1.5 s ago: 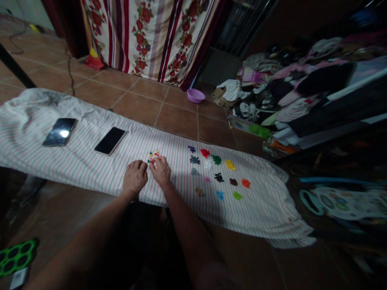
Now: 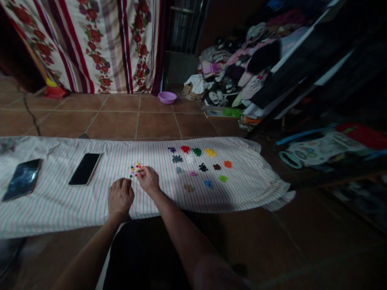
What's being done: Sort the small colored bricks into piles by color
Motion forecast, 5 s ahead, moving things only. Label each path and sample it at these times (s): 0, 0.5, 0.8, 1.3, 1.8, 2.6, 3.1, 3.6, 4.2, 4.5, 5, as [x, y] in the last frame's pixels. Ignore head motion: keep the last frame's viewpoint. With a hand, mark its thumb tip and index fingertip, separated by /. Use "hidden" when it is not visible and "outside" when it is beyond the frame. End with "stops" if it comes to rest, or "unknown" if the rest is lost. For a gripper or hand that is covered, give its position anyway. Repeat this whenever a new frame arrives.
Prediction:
small green brick: [137, 172] [141, 171] [162, 159] [199, 148] [202, 148] [201, 149] hidden hidden hidden hidden hidden
right hand: [139, 174]/[138, 171] [141, 173]/[140, 170] [159, 162]/[157, 160] [200, 150]/[198, 148] [204, 150]/[201, 147] [204, 151]/[199, 147] [168, 161]/[164, 158] [136, 177]/[134, 175] [139, 174]/[137, 174] stops

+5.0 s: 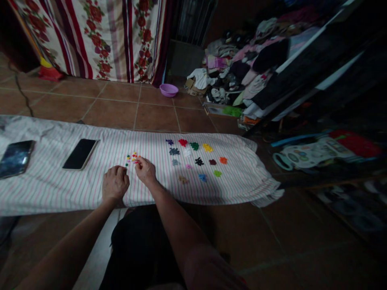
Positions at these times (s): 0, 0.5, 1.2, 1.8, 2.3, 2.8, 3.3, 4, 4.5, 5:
small red brick: [137, 162] [138, 162] [158, 154] [184, 139] [184, 140] hidden hidden hidden hidden hidden
right hand: [137, 164]/[133, 161] [138, 164]/[135, 162] [158, 156]/[157, 154] [185, 140]/[183, 140] [185, 141]/[183, 140] [175, 142]/[171, 141] [142, 157]/[138, 154] [136, 161]/[134, 157] [135, 160]/[134, 158] [140, 160]/[141, 159]

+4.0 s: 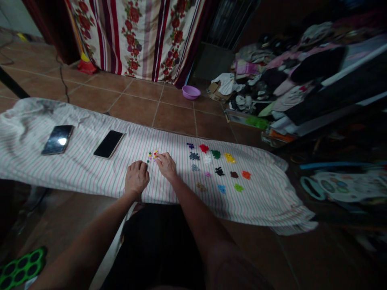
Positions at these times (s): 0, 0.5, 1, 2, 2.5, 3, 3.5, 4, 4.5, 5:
small yellow brick: hidden [155, 157] [159, 158] [182, 159] [229, 162] [230, 161] [228, 163] [230, 163] [229, 161] hidden
right hand: [157, 159]/[155, 156] [156, 159]/[155, 156] [161, 159]/[161, 158] [182, 159]/[182, 158] [232, 163]/[230, 161] [233, 162]/[229, 159] [231, 168]/[225, 165] [234, 170]/[228, 166] [232, 167]/[225, 163] [171, 160]/[168, 154]

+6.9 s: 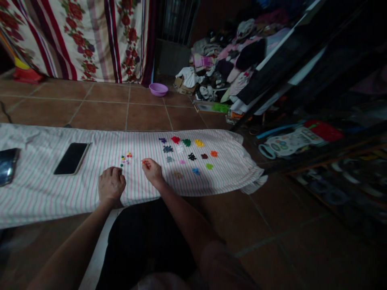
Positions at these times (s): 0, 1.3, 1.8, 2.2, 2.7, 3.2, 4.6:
small orange brick: [143, 162] [219, 157] [215, 156] [213, 156] hidden hidden hidden
small white brick: hidden hidden hidden hidden hidden [127, 159] [149, 152]
right hand: [144, 164]/[142, 162] [221, 158]/[219, 157] unknown

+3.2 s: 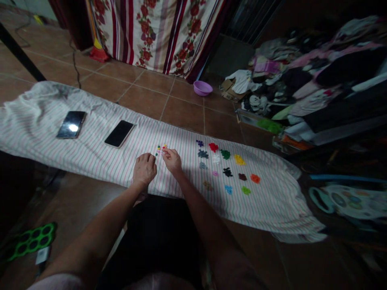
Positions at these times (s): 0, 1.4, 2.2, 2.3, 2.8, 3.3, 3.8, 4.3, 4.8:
small white brick: [163, 151] [185, 150] [216, 158] [214, 158] [214, 158] hidden hidden hidden hidden
right hand: [164, 154]/[162, 150] [185, 153]/[184, 150] [218, 163]/[215, 158] [217, 162]/[213, 159] [216, 162]/[212, 158] [199, 155]/[196, 153] [166, 150]/[164, 147] [167, 153]/[163, 149] [163, 157]/[161, 156]

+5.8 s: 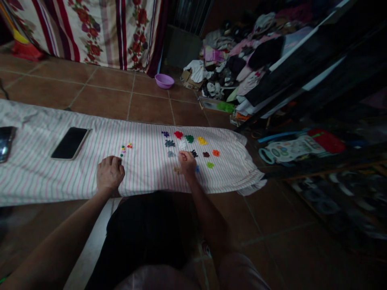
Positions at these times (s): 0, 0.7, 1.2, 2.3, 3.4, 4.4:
small pink brick: [180, 155] [184, 161] [183, 162] hidden hidden hidden
small orange brick: [131, 147] [131, 147] [131, 147] [131, 147] [132, 148] [140, 154]
right hand: [181, 156]/[178, 154] [186, 163]/[184, 160] [185, 164]/[183, 164] [136, 152]/[132, 147] [134, 150]/[132, 149] [140, 153]/[140, 150]

